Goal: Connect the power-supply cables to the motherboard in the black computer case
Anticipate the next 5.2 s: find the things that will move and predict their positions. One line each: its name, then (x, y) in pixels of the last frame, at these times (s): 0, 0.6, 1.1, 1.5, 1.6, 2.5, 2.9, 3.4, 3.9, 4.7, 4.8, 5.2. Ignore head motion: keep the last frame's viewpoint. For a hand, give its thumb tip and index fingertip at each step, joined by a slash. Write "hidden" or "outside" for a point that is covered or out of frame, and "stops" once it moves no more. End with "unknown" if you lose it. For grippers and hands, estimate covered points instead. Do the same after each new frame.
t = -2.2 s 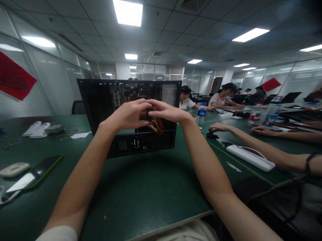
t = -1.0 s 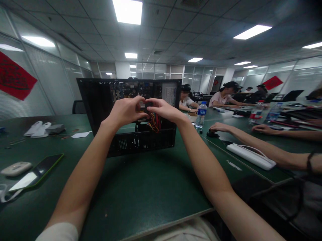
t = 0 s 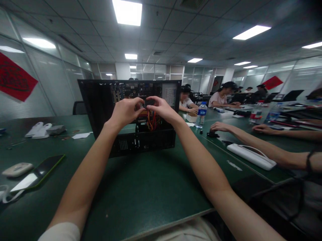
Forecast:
multicolored power-supply cable bundle with connector: (150, 118) (145, 117) (142, 120) (141, 121) (141, 122) (143, 126) stops
left hand: (144, 110)/(143, 105) (139, 109)/(139, 105) (140, 115)/(143, 111) (138, 119)/(142, 118) (137, 119)/(141, 118) (137, 123)/(139, 124) (137, 123)/(140, 124) (138, 122)/(141, 121) (138, 122)/(139, 122) stops
right hand: (147, 107)/(145, 100) (151, 114)/(140, 106) (146, 113)/(140, 110) (149, 116)/(144, 115) (150, 118)/(146, 117) (151, 124)/(147, 122) (150, 124)/(147, 123) (149, 124)/(147, 123) (149, 125)/(148, 124) (149, 125)/(147, 124) (149, 125)/(147, 124) (147, 123)/(146, 122)

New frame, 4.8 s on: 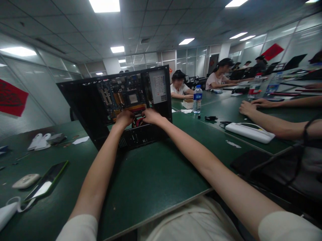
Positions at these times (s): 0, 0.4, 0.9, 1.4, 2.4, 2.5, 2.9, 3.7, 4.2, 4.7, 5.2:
right hand: (144, 120)/(143, 118) (142, 118)/(141, 116) (139, 116)/(137, 115) (139, 116)/(136, 114) (139, 117)/(139, 113) (140, 116)/(139, 113) (140, 117)/(139, 114) (140, 118)/(139, 114) (139, 118)/(138, 114) (139, 117)/(138, 115) (143, 116)/(142, 115)

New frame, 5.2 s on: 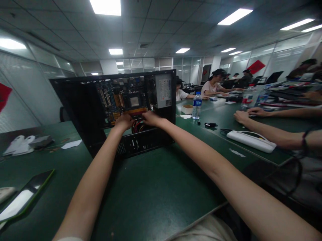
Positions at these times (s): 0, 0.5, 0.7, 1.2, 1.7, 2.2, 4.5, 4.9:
left hand: (135, 121)/(133, 123) (135, 121)/(132, 122) (135, 121)/(132, 122) (135, 121)/(133, 123) (138, 122)/(134, 127) (137, 124)/(134, 129) (134, 113)/(136, 119) (142, 117)/(140, 124)
right hand: (143, 120)/(142, 119) (143, 119)/(144, 120) (143, 119)/(144, 120) (143, 119)/(144, 120) (141, 121)/(143, 122) (143, 125)/(145, 128) (139, 111)/(143, 118) (140, 107)/(143, 116)

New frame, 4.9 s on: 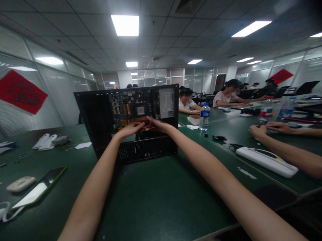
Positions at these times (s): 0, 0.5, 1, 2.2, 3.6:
left hand: (146, 125)/(144, 132) (144, 130)/(144, 130) (141, 124)/(142, 122) (143, 128)/(142, 124) (141, 126)/(145, 121)
right hand: (145, 116)/(147, 124) (141, 123)/(144, 131) (138, 120)/(139, 124) (142, 126)/(143, 125) (148, 123)/(142, 120)

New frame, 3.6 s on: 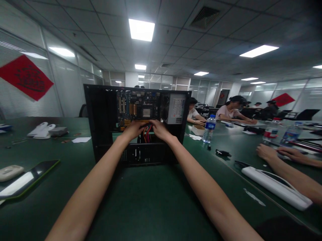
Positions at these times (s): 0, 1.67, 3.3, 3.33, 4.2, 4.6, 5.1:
right hand: (152, 126)/(146, 122) (153, 134)/(151, 134) (148, 130)/(145, 129) stops

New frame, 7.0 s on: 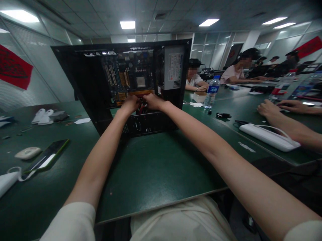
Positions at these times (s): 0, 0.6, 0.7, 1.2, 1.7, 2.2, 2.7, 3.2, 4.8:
multicolored power-supply cable bundle with connector: (142, 106) (142, 107) (142, 106) (142, 106) (142, 106) (142, 106) (142, 107) (143, 107) (148, 109)
left hand: (139, 104)/(141, 106) (139, 103)/(140, 105) (139, 103)/(140, 106) (138, 103)/(140, 105) (138, 104)/(140, 106) (138, 103)/(137, 104) (139, 104)/(137, 105) (139, 104)/(138, 105) (145, 109)/(147, 109)

